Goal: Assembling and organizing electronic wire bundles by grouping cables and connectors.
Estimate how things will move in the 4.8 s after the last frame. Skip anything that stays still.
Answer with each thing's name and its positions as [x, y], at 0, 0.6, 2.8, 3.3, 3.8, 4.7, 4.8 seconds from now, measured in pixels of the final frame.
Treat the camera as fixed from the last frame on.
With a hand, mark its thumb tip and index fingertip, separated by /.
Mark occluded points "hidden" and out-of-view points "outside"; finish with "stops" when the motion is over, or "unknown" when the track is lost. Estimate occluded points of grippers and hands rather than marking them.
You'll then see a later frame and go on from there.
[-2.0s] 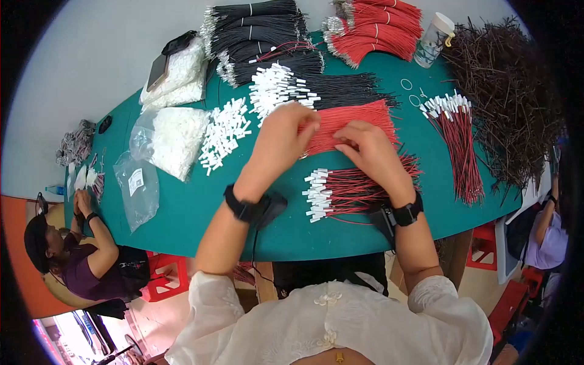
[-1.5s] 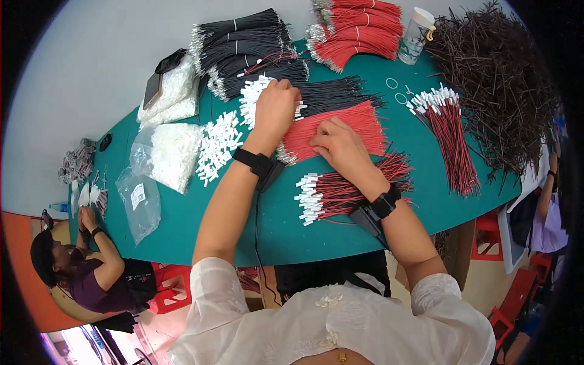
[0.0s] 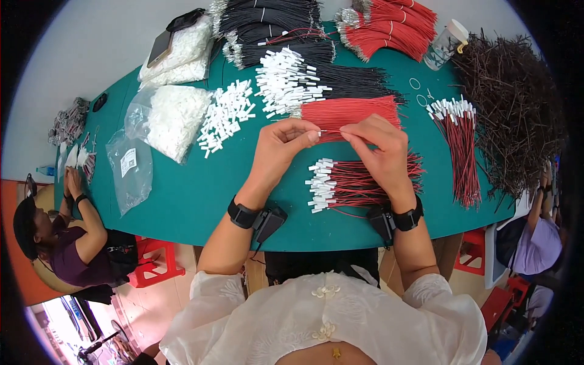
black wire with white connector: [318, 134] [318, 136] hidden [339, 159] hidden hidden hidden
red wire: [341, 132] [338, 134] [334, 139] [353, 159] hidden hidden hidden
right hand: [348, 135]/[346, 128] [344, 137]/[341, 130] [337, 141]/[338, 137] [358, 156]/[361, 153] [333, 136]/[333, 130] [367, 129]/[369, 122] [365, 128]/[368, 122]

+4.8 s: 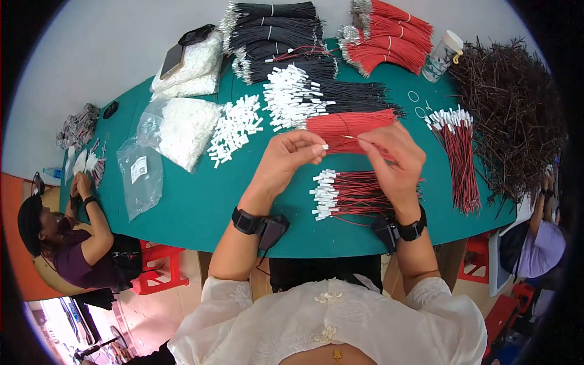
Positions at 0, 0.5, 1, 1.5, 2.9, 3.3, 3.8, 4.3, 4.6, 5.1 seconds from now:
black wire with white connector: [347, 126] [347, 128] [348, 131] [348, 130] [344, 131] [342, 132] [342, 142] [354, 173] [356, 174] hidden
red wire: [363, 140] [344, 149] [343, 151] [345, 151] [337, 155] [337, 156] [349, 142] [361, 175] [360, 176] hidden
right hand: [365, 138]/[367, 133] [349, 152]/[348, 146] [348, 154]/[347, 147] [349, 151]/[350, 146] [339, 156]/[338, 151] [339, 159]/[341, 152] [358, 139]/[361, 130] [357, 154]/[358, 148] [336, 150]/[334, 142] [335, 147]/[335, 142]

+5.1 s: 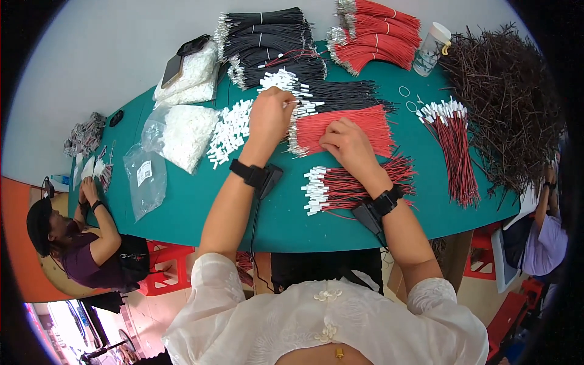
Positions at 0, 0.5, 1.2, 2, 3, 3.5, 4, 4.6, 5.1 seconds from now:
black wire with white connector: [297, 102] [301, 133] [310, 144] [313, 146] [328, 170] hidden hidden hidden hidden
red wire: hidden [328, 132] [328, 140] [325, 144] [343, 170] hidden hidden hidden hidden
black wire with white connector: hidden hidden hidden hidden hidden hidden [300, 105] [311, 134] [314, 138]
left hand: [293, 103]/[292, 99] [294, 133]/[298, 131] [307, 150]/[308, 139] [309, 149]/[309, 140] [315, 165]/[316, 159] [292, 107]/[292, 105] [293, 112]/[295, 111] [306, 134]/[310, 132] [310, 137]/[316, 137]
right hand: [326, 145]/[326, 140] [330, 135]/[328, 128] [331, 143]/[331, 136] [328, 145]/[330, 141] [347, 174]/[349, 171] [326, 145]/[326, 137] [329, 135]/[328, 131] [335, 136]/[331, 129] [336, 138]/[334, 132]

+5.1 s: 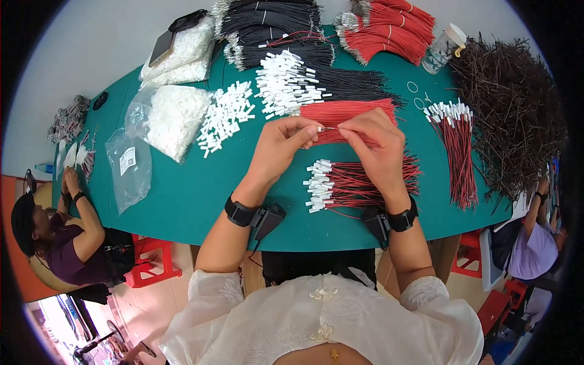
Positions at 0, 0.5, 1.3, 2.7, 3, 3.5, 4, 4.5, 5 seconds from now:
black wire with white connector: hidden hidden hidden hidden hidden hidden hidden [300, 110] [314, 126]
red wire: hidden hidden hidden hidden hidden hidden hidden [326, 134] [340, 126]
right hand: [345, 132]/[344, 125] [344, 132]/[345, 126] [340, 131]/[343, 127] [336, 135]/[339, 131] [336, 133]/[341, 132] [349, 147]/[353, 142] [329, 138]/[328, 130] [328, 136]/[329, 130] [345, 129]/[344, 122]

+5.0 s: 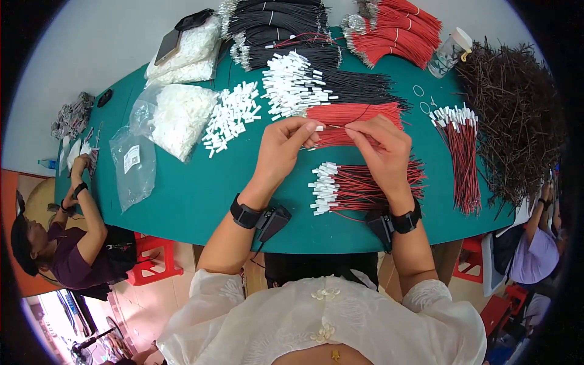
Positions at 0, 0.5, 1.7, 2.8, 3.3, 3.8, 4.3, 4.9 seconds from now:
black wire with white connector: [320, 129] [324, 132] [327, 137] [319, 126] [346, 173] hidden hidden hidden
red wire: [347, 129] [345, 134] [341, 138] [341, 128] [370, 173] hidden hidden hidden
left hand: [312, 124]/[320, 125] [316, 125]/[324, 130] [322, 131]/[329, 134] [312, 123]/[315, 123] [338, 166]/[337, 161] [316, 140]/[315, 131] [291, 90]/[290, 86] [294, 102]/[291, 93]
right hand: [351, 132]/[350, 125] [350, 138]/[348, 130] [345, 141]/[343, 133] [346, 133]/[344, 124] [379, 168]/[382, 167] [339, 147]/[340, 140] [337, 142]/[337, 137] [351, 125]/[349, 122]

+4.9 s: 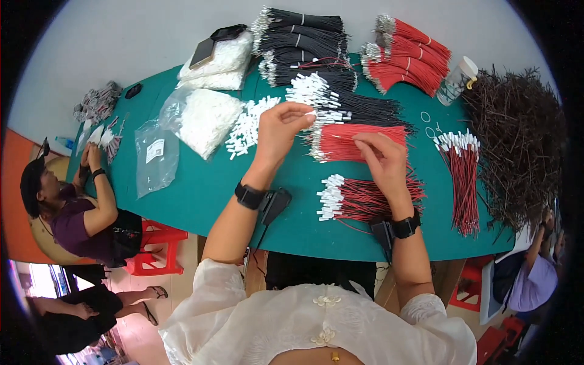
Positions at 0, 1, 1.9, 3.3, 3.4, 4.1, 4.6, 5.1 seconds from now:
black wire with white connector: [311, 113] [332, 147] [335, 150] [337, 154] [337, 154] [338, 156] [341, 155] [345, 177]
red wire: [355, 140] [355, 148] [353, 150] [351, 154] [351, 153] [348, 155] [349, 154] [368, 179]
left hand: [312, 118]/[311, 110] [331, 150]/[333, 141] [333, 153]/[334, 144] [335, 157]/[335, 148] [335, 157]/[335, 149] [337, 159]/[338, 151] [339, 157]/[341, 151] [338, 173]/[338, 165]
right hand: [360, 142]/[358, 139] [357, 150]/[360, 146] [356, 152]/[358, 147] [351, 155]/[353, 152] [351, 155]/[352, 151] [351, 158]/[351, 153] [351, 157]/[351, 152] [373, 173]/[376, 169]

